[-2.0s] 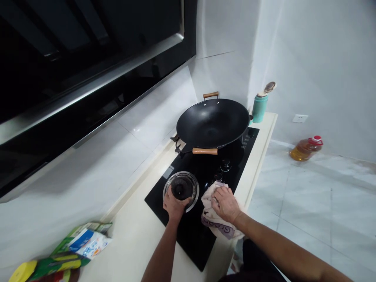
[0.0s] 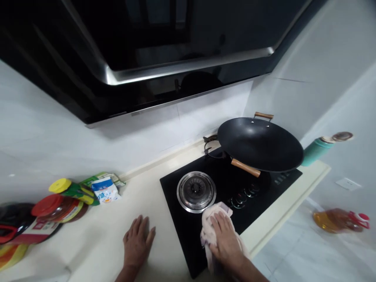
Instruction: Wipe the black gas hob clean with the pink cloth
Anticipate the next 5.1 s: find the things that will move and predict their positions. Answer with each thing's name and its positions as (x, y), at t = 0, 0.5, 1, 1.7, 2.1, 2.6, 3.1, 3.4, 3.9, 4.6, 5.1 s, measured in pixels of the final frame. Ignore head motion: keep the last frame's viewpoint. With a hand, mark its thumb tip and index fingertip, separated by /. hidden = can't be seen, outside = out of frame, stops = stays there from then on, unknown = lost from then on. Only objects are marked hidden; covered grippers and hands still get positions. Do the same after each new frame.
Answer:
pink cloth with purple trim: (219, 233) (229, 185) (226, 195) (226, 238) (259, 223) (273, 194) (254, 183) (234, 187) (216, 233) (223, 187) (199, 170)
left hand: (150, 229)/(148, 219) (151, 230)/(149, 220) (153, 230)/(150, 220) (152, 230)/(149, 220) (147, 239)/(143, 228) (142, 250)/(135, 242) stops
right hand: (213, 243)/(210, 218) (224, 175)/(230, 170) (219, 190)/(223, 182) (225, 241)/(219, 222) (257, 219)/(256, 205) (264, 184)/(262, 180) (244, 181)/(238, 175) (230, 199)/(220, 196) (211, 265)/(201, 257) (215, 179)/(211, 173) (188, 172)/(185, 167)

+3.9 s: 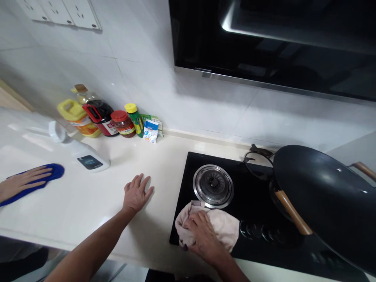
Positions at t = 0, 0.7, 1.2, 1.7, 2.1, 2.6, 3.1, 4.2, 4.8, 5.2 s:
pink cloth with purple trim: (207, 227) (238, 199) (224, 167) (190, 169) (187, 206) (226, 232) (226, 234) (191, 224) (209, 232) (185, 185)
right hand: (188, 244)/(183, 231) (235, 187)/(235, 178) (214, 161)/(214, 155) (177, 176)/(175, 168) (173, 218)/(175, 212) (212, 241)/(211, 227) (214, 243)/(210, 229) (170, 242)/(171, 224) (186, 246)/(185, 222) (169, 187)/(173, 177)

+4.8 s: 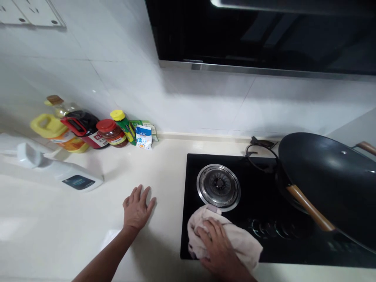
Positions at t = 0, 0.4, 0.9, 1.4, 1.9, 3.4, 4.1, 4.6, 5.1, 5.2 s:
pink cloth with purple trim: (222, 238) (189, 190) (211, 156) (239, 170) (261, 189) (314, 271) hidden hidden (285, 204) (283, 200)
left hand: (151, 198)/(148, 189) (149, 198)/(146, 189) (148, 199)/(146, 190) (149, 196)/(146, 187) (150, 195)/(147, 186) (155, 192)/(149, 184) stops
right hand: (200, 257)/(195, 232) (173, 196)/(175, 184) (204, 157)/(203, 148) (232, 168)/(235, 159) (252, 182)/(258, 173) (296, 258)/(300, 247) unknown

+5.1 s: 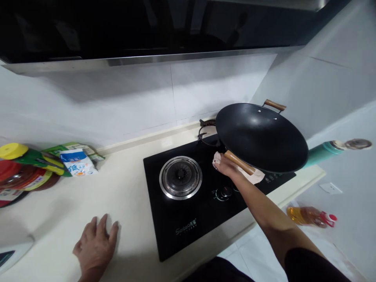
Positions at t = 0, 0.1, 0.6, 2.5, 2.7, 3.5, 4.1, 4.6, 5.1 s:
pink cloth with purple trim: (236, 168) (234, 166) (215, 177) (259, 180) (253, 187) (245, 205) (236, 199) (236, 196) (305, 268)
right hand: (214, 163)/(217, 157) (212, 160)/(216, 155) (193, 185)/(195, 172) (253, 175)/(257, 171) (246, 185)/(251, 178) (245, 194)/(244, 187) (237, 208)/(240, 190) (237, 196)/(238, 187) (295, 252)/(288, 235)

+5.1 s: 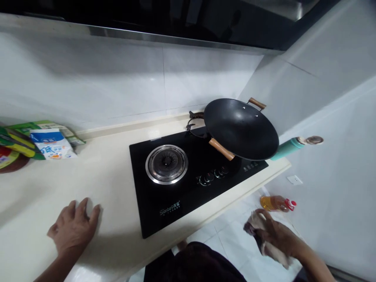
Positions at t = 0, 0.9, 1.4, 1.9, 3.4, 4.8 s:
pink cloth with purple trim: (266, 237) (227, 194) (222, 176) (218, 161) (244, 177) outside
left hand: (95, 206)/(88, 200) (94, 205)/(87, 201) (95, 207)/(87, 202) (95, 206)/(86, 202) (96, 204)/(87, 201) outside/(123, 274)
right hand: (260, 226)/(257, 213) (229, 188)/(237, 181) unknown

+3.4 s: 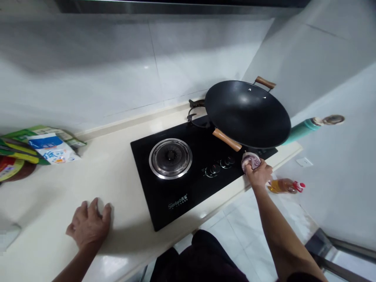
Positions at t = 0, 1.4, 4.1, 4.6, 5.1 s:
pink cloth with purple trim: (251, 164) outside outside outside outside
left hand: (106, 203)/(97, 200) outside/(140, 264) unknown
right hand: (247, 163)/(258, 159) outside/(159, 275) outside/(264, 273) outside/(262, 240) outside

